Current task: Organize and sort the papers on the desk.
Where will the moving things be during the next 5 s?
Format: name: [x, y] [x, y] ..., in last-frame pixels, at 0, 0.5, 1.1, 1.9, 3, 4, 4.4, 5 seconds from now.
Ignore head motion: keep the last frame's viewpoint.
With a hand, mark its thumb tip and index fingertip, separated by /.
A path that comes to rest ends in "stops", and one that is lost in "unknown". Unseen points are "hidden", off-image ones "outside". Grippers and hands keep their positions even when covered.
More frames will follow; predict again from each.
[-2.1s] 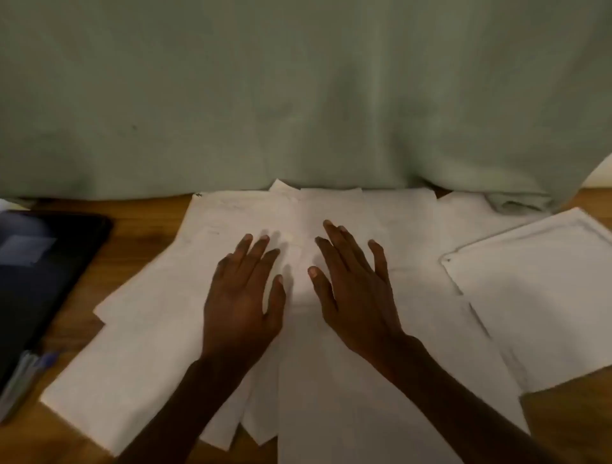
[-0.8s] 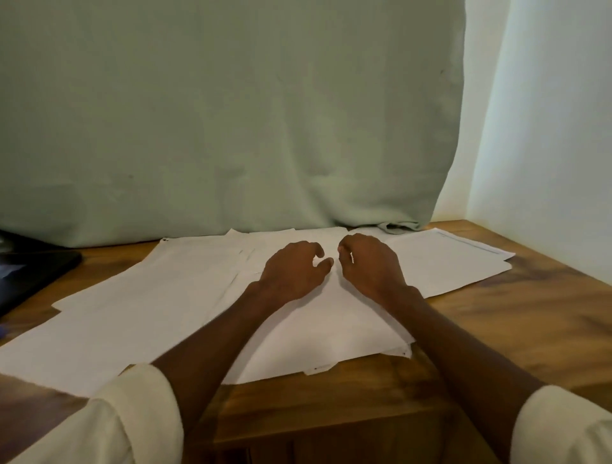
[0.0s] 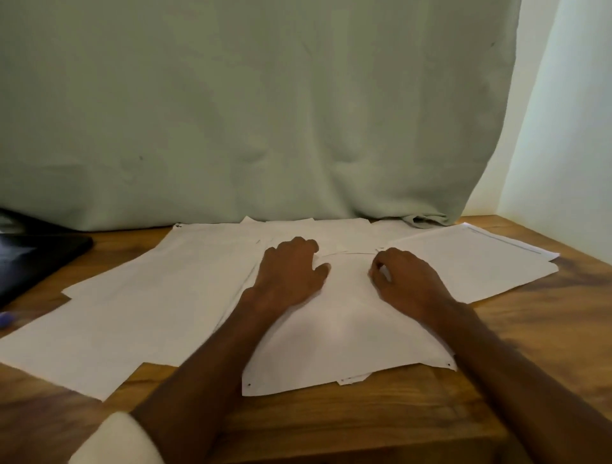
white sheet with short printed text: hidden [170, 295] [188, 256] [223, 240] [54, 251] stops
sheet titled Clean Glasses and Store in Case: hidden hidden hidden hidden [137, 312] [160, 238] [166, 244] [220, 230]
left hand: [328, 260]/[317, 245] [253, 271]/[224, 261] [209, 211]/[210, 207] [179, 178]/[207, 195] [147, 235]/[136, 223] [174, 174]/[182, 188] [166, 191]/[167, 186] [176, 194]/[181, 192]
right hand: [372, 268]/[377, 275] [278, 251]/[276, 252] [272, 216]/[277, 205] [284, 212]/[283, 208] [226, 277]/[221, 265] [263, 220]/[262, 221] [244, 220]/[234, 220] [273, 210]/[271, 205]

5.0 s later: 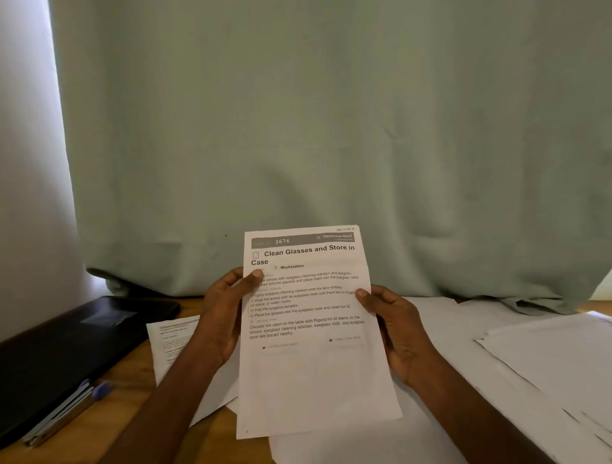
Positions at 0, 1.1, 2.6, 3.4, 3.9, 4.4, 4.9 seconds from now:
sheet titled Clean Glasses and Store in Case: [311, 327] [98, 438] stops
sheet titled Finalize Oil Bottle Refill: hidden hidden [317, 303] [248, 319] [255, 351] [150, 404] [150, 404]
left hand: [261, 275]/[264, 271] [328, 361]/[310, 337] [263, 282]/[270, 286] [206, 319]/[203, 316] [326, 354]/[325, 334] [323, 347]/[303, 333] [313, 337]/[308, 340]
right hand: [355, 295]/[352, 288] [346, 349]/[329, 346] [348, 305]/[347, 295] [343, 338]/[334, 326] [344, 347]/[335, 344] [363, 346]/[348, 345] [364, 344]/[351, 335]

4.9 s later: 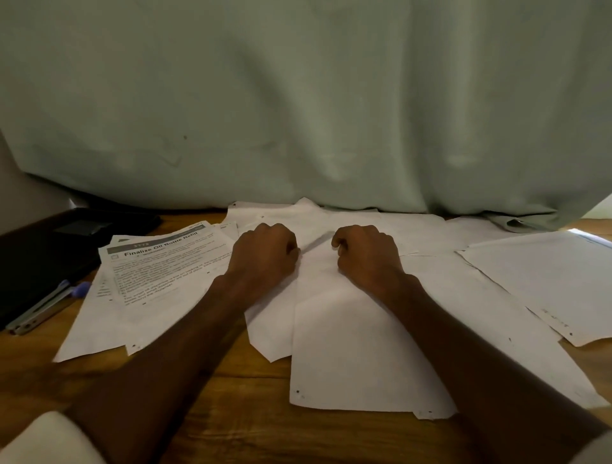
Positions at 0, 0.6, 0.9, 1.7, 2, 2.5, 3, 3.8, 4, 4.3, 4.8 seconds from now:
white sheet with short printed text: [277, 273] [285, 218] [296, 231] [235, 250] [214, 257] stops
white sheet with short printed text: [359, 340] [359, 340] [359, 340] [359, 340] [359, 340] [374, 341] [372, 311] [387, 212] [404, 216] [390, 224] [320, 233]
left hand: [296, 244]/[290, 248] [259, 171]/[278, 175] [257, 180]/[271, 184] [193, 234]/[185, 225] [275, 220]/[264, 203] [391, 330]/[379, 257] [334, 247]/[336, 221] [344, 256]/[351, 267] [313, 204]/[333, 230] [259, 168]/[305, 202] [276, 232]/[276, 228]
right hand: [346, 252]/[334, 244] [339, 191]/[321, 198] [347, 200]/[351, 189] [369, 241]/[354, 228] [366, 255]/[351, 241] [410, 207]/[402, 182] [489, 229]/[464, 211] [385, 208]/[376, 199] [403, 209]/[409, 200] [399, 209]/[401, 197] [399, 205]/[393, 201]

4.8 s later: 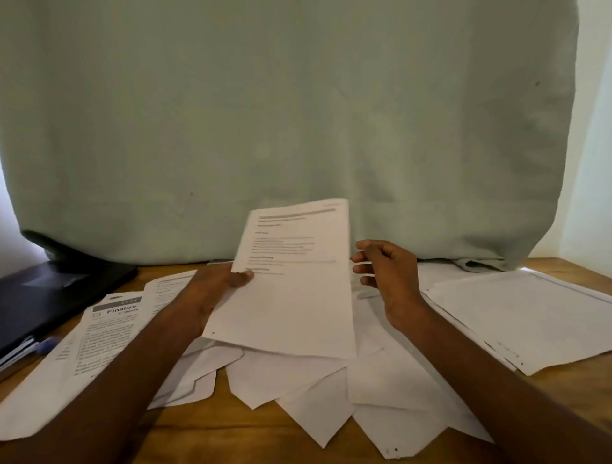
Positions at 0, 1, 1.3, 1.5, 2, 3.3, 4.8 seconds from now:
white sheet with short printed text: [292, 277] [192, 312] stops
white sheet with short printed text: [273, 373] [273, 373] [318, 343] [311, 332] [300, 262] [243, 296] [243, 296]
printed white sheet with corner holes: [526, 314] [526, 314] [526, 314] [526, 314] [526, 314] [526, 314] [417, 245]
left hand: [252, 278]/[253, 274] [332, 304]/[316, 285] [325, 296]/[321, 284] [314, 265]/[317, 263] [248, 220]/[252, 216] [320, 281]/[307, 257] [351, 257]/[354, 249]
right hand: [364, 249]/[358, 246] [362, 294]/[345, 275] [363, 292]/[353, 277] [367, 286]/[358, 273] [345, 249]/[337, 251] [440, 258]/[428, 248] [478, 223]/[444, 239]

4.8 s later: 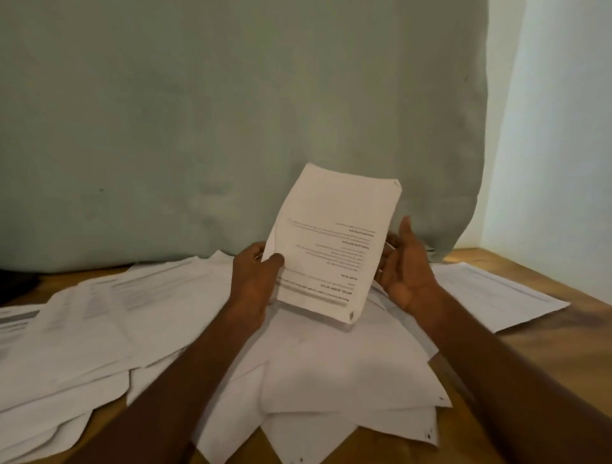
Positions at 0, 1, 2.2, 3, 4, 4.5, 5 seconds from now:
printed white sheet with corner holes: [333, 241] [327, 312] [342, 313] [335, 311] [284, 292] [273, 309] [280, 313]
left hand: [279, 255]/[281, 247] [261, 244]/[274, 254] [252, 253]/[256, 260] [244, 253]/[250, 256] [250, 274]/[244, 268] [220, 293]/[201, 265] [299, 290]/[286, 272]
right hand: [401, 217]/[371, 234] [374, 230]/[386, 206] [364, 256]/[364, 255] [363, 256]/[365, 256] [380, 267]/[371, 266] [361, 290]/[368, 280] [367, 294]/[394, 290]

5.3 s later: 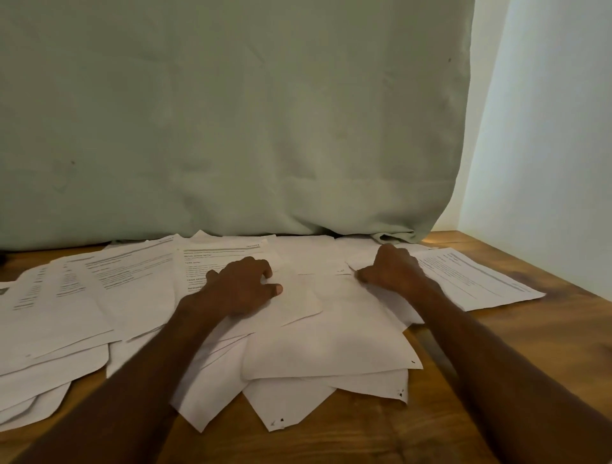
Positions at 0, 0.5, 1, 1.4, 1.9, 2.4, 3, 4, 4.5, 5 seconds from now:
white sheet with short printed text: [134, 282] [134, 282] [134, 282] [134, 282] [134, 282] [111, 269] [110, 274] [99, 275] stops
printed white sheet with corner holes: [251, 287] [215, 292] [215, 292] [215, 292] [215, 292] [215, 292] [215, 292] [212, 292] [179, 174] [236, 238]
white sheet with short printed text: [454, 280] [337, 268] [272, 269] [278, 297] [291, 288] [310, 277] [304, 297] [299, 308] [315, 304] [331, 312]
left hand: [282, 281]/[270, 272] [239, 219]/[255, 250] [251, 254]/[256, 237] [257, 241]/[269, 244] [257, 241]/[258, 239] [203, 263]/[159, 271] [213, 275]/[168, 270] [179, 270]/[172, 265] [101, 139]/[107, 136] [176, 216]/[178, 220]
right hand: [358, 274]/[378, 269] [277, 268]/[275, 269] [336, 228]/[347, 220] [346, 231]/[342, 225] [326, 244]/[323, 238] [343, 250]/[341, 241] [331, 264]/[353, 235] [275, 298]/[272, 280] [289, 282]/[290, 264] [352, 255]/[354, 246]

